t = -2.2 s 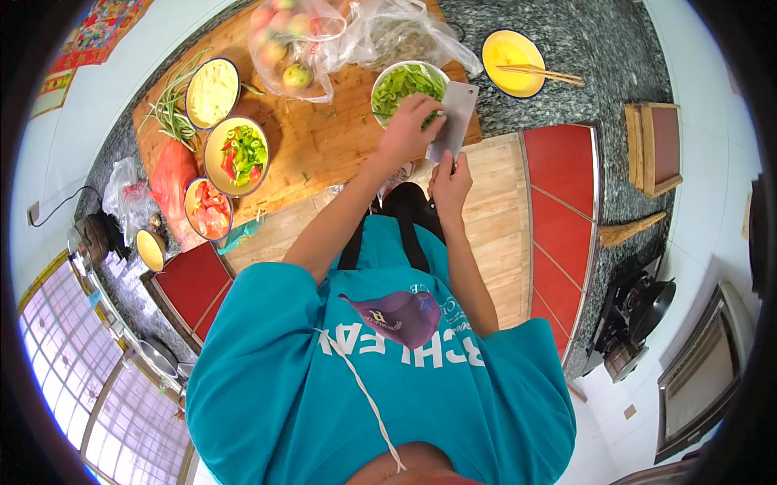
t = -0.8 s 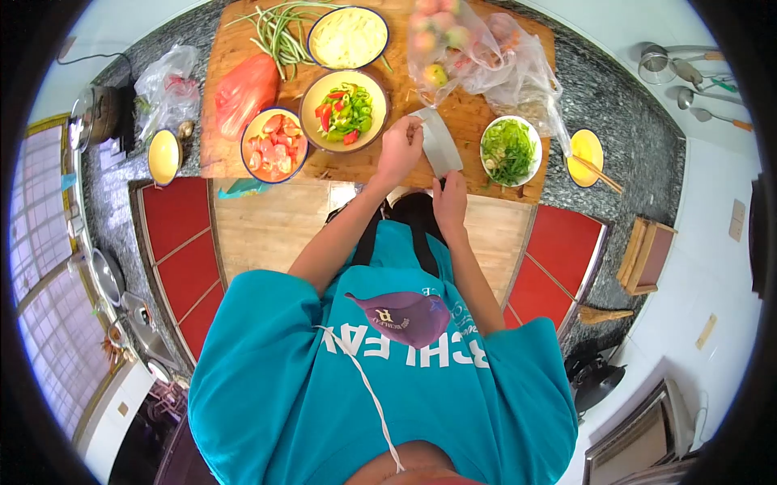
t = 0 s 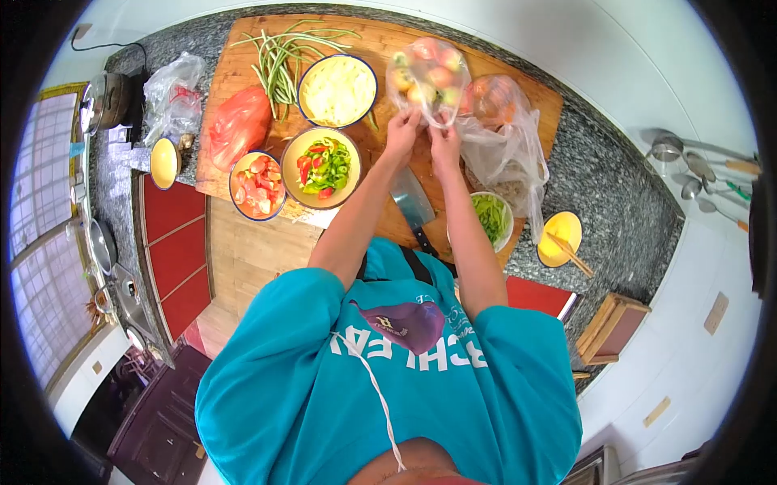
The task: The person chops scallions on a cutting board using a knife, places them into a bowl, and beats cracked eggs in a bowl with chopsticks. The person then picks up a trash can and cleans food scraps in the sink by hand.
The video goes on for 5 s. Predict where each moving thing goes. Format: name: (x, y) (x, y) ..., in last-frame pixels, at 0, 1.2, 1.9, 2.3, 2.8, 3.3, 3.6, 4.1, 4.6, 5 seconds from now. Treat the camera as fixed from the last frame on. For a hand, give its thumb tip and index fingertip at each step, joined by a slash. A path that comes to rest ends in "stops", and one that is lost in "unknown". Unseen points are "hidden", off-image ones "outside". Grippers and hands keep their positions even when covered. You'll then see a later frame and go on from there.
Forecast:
bowl of chopped green and red peppers: (321, 167) (325, 178) (211, 218) (197, 191) (193, 163) (193, 153) (190, 150) (190, 146) (199, 134) (206, 130)
red plastic bag: (239, 125) (239, 125) (239, 125) (239, 125) (239, 118) (238, 119) (248, 120) (223, 99) (227, 61) (227, 70)
left hand: (420, 113)/(425, 113) (309, 207)/(314, 202) (210, 249)/(219, 246) (196, 217)/(203, 215) (187, 186)/(193, 186) (186, 178)/(192, 177) (183, 174)/(190, 174) (182, 171)/(189, 173) (189, 158)/(195, 158) (198, 165)/(211, 166)
right hand: (432, 121)/(434, 112) (352, 202)/(359, 201) (248, 231)/(249, 236) (201, 179)/(207, 159) (214, 150)/(217, 116) (211, 138)/(213, 119) (218, 126)/(219, 113) (200, 87)/(202, 82) (208, 90)/(216, 80) (284, 193)/(292, 196)

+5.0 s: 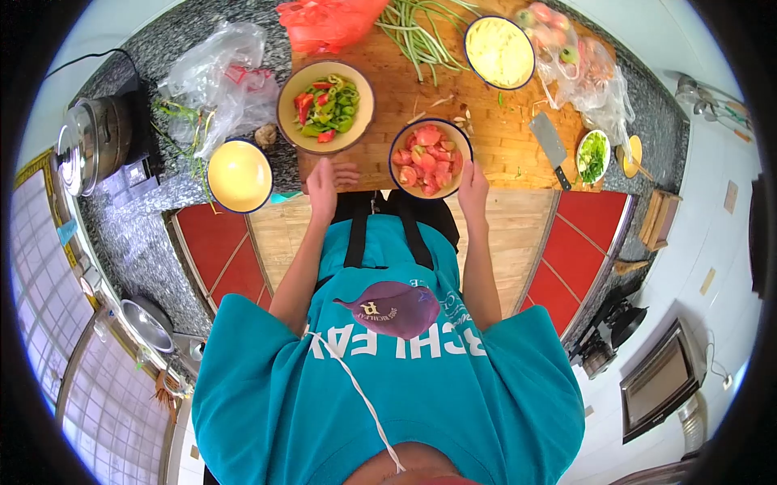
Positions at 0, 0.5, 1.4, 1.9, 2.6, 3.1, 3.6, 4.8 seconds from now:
bowl of tomato chunks: (431, 159) (400, 161) stops
handful of vegetable scraps: hidden hidden hidden hidden (478, 190) (492, 199) (492, 199) (476, 203)
left hand: (321, 157)/(336, 154) (358, 193)/(365, 187) (453, 183)/(461, 185) (452, 187)/(454, 188) (436, 183)/(444, 176) (456, 182)/(465, 177) (466, 193)/(470, 179) (442, 187)/(454, 179)
right hand: (468, 160)/(464, 162) (448, 162)/(447, 161) (441, 128)/(442, 112) (442, 167)/(438, 163) (466, 185)/(466, 175) (515, 174)/(522, 168) (498, 147)/(500, 142) (465, 196)/(467, 191)

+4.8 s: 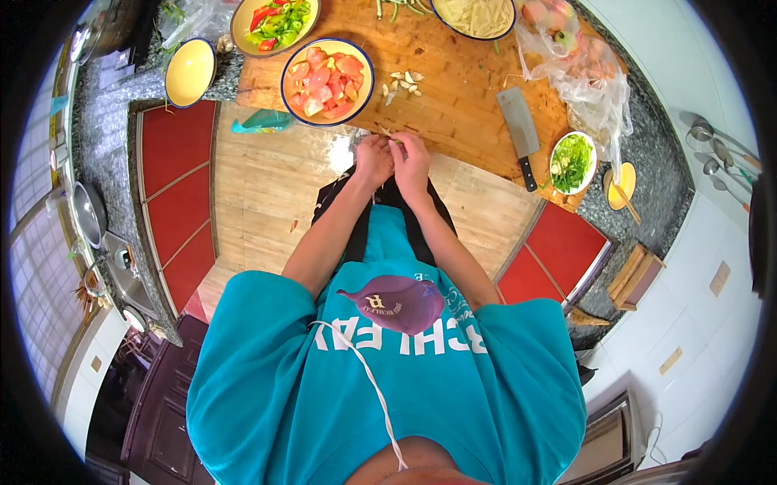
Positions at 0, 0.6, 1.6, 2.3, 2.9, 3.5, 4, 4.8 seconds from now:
handful of vegetable scraps: (390, 139) (378, 159) (205, 327) (138, 334) hidden hidden hidden hidden
left hand: (375, 135)/(393, 131) (383, 139)/(395, 137) (224, 284)/(221, 279) (153, 307)/(149, 304) (134, 304)/(135, 295) (132, 275)/(137, 272) (205, 264)/(209, 253) (321, 174)/(326, 169)
right hand: (392, 143)/(397, 138) (384, 161)/(383, 154) (214, 306)/(209, 308) (146, 317)/(143, 319) (132, 309)/(128, 308) (148, 287)/(142, 277) (219, 275)/(222, 266) (322, 197)/(323, 188)

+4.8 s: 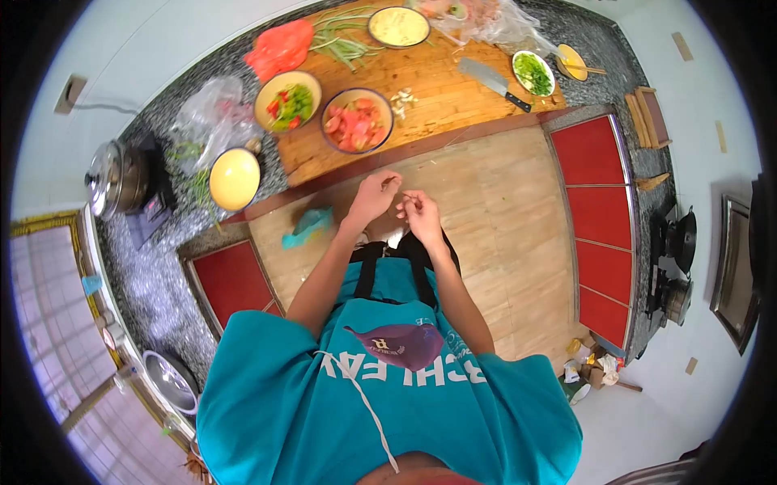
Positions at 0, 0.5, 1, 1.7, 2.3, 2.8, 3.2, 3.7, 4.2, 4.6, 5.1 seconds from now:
clear plastic bag of eggs: (488, 17) (488, 17) (488, 17) (492, 9) (484, 8) (485, 6) (481, 7) (485, 7) (505, 15) stops
brown egg: hidden hidden hidden hidden hidden hidden hidden hidden (543, 17) (580, 87) (590, 79)
brown egg: hidden hidden hidden hidden hidden hidden (490, 14) (492, 2) (501, 16) (552, 60) (574, 82)
left hand: (395, 180)/(396, 178) (462, 94)/(464, 96) (472, 72)/(473, 78) (492, 29)/(484, 17) (473, 3)/(469, 8) (496, 8)/(496, 4) (495, 17)/(483, 9) (498, 4)/outside (496, 7)/(498, 9) (556, 58)/(554, 55) (575, 77)/(573, 76)
right hand: (406, 200)/(403, 195) (473, 132)/(468, 109) (498, 99)/(495, 83) (507, 27)/(500, 15) (495, 14)/(491, 12) (498, 15)/(499, 10) (500, 21)/(503, 13) (503, 27)/(501, 15) (536, 16)/(541, 13) (576, 82)/(574, 83) (589, 89)/(593, 80)

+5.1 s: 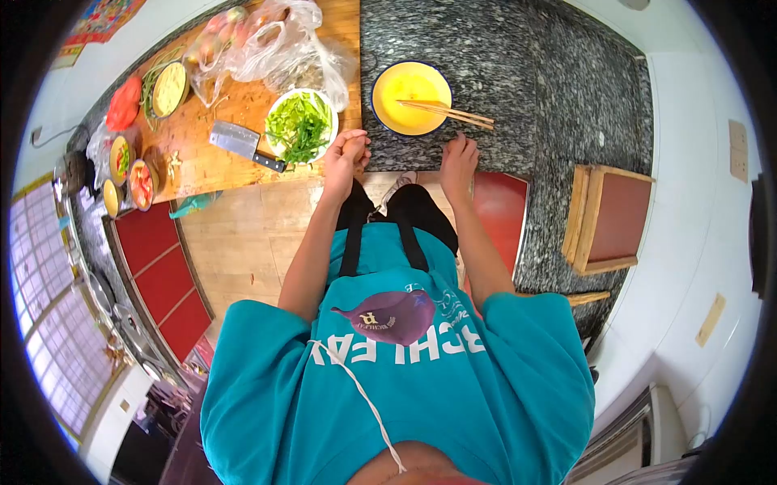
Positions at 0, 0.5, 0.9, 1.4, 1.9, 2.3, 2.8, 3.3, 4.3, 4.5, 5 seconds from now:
brown egg: (360, 141) (418, 137) (383, 106) (374, 96) (376, 96) (375, 88) (370, 80) (367, 80) (333, 106) (347, 116) (415, 122)
brown egg: (353, 148) (356, 150) (344, 139) (347, 131) (346, 130) (348, 127) (350, 128) (352, 128) (308, 154) (307, 148) (368, 150)
left hand: (361, 138)/(364, 134) (363, 138)/(367, 134) (350, 127)/(356, 124) (357, 121)/(363, 118) (356, 120)/(361, 117) (359, 117)/(363, 114) (359, 119)/(364, 117) (362, 120)/(366, 118) (315, 149)/(316, 140) (316, 143)/(317, 132) (377, 147)/(382, 139)
right hand: (449, 147)/(463, 133) (419, 131)/(436, 118) (401, 108)/(408, 99) (399, 103)/(409, 94) (399, 101)/(411, 94) (403, 93)/(412, 86) (412, 75)/(423, 67) (406, 77)/(417, 72) (385, 85)/(397, 84) (406, 90)/(409, 93) (468, 133)/(469, 136)

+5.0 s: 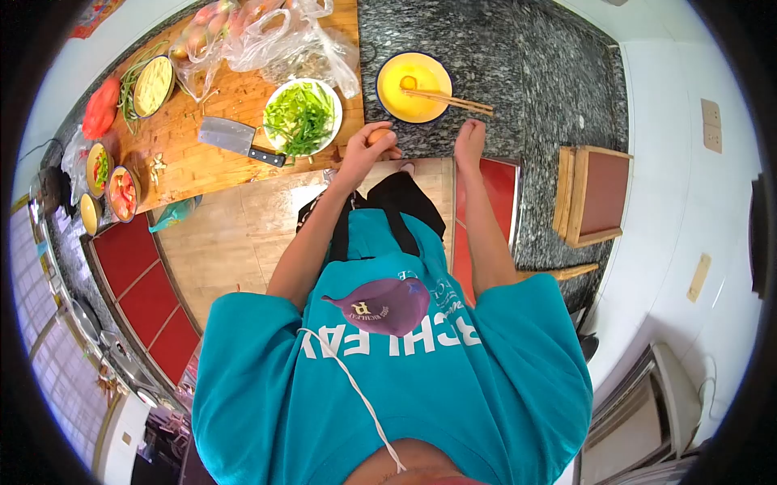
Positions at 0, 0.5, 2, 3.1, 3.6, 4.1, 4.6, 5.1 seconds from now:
brown egg: (454, 103) (526, 117) (526, 117) (526, 117) (526, 117) (526, 117) (503, 106) (510, 135)
brown egg: (379, 137) (449, 147) (472, 127) (433, 74) (458, 74) (507, 109) (491, 129) (474, 152)
left hand: (390, 134)/(392, 127) (445, 133)/(441, 148) (427, 140)/(429, 143) (400, 134)/(408, 148) (419, 145)/(417, 153) (456, 147)/(435, 130) (454, 140)/(442, 135) (445, 142)/(442, 138)
right hand: (467, 120)/(466, 123) (456, 157)/(464, 132) (466, 132)/(476, 119) (426, 78)/(430, 64) (454, 73)/(455, 65) (515, 90)/(507, 92) (474, 109)/(476, 103) (478, 129)/(468, 136)

